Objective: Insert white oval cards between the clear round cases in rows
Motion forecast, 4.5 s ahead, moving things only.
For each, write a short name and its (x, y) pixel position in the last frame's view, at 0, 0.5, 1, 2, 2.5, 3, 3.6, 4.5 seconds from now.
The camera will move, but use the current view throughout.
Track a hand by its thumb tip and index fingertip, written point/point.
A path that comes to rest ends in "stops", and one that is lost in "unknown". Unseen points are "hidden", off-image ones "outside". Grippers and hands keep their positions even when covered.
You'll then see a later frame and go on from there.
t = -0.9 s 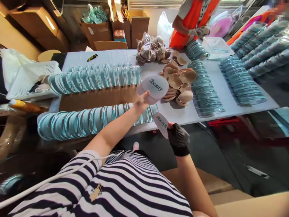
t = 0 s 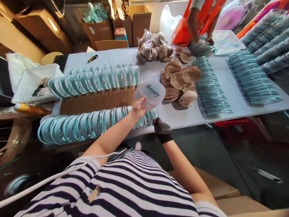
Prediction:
stack of white oval cards: (150, 94) (150, 95) (151, 96) (142, 95) (142, 96) (139, 99) (138, 107) (129, 95)
white oval printed card: (156, 115) (155, 115) (154, 115) (149, 118) hidden hidden hidden hidden
white oval printed card: hidden hidden hidden hidden hidden (146, 95) (146, 103) (137, 117)
left hand: (145, 97)/(145, 92) (147, 98)/(144, 92) (150, 99)/(147, 94) (138, 98)/(137, 93) (139, 99)/(136, 94) (137, 102)/(136, 99) (137, 110)/(136, 108) (126, 97)/(123, 93)
right hand: (154, 120)/(155, 121) (153, 122)/(152, 123) (155, 118)/(156, 117) (150, 126)/(153, 125) (145, 122)/(144, 126) (153, 106)/(158, 98) (150, 114)/(159, 104) (137, 124)/(142, 123)

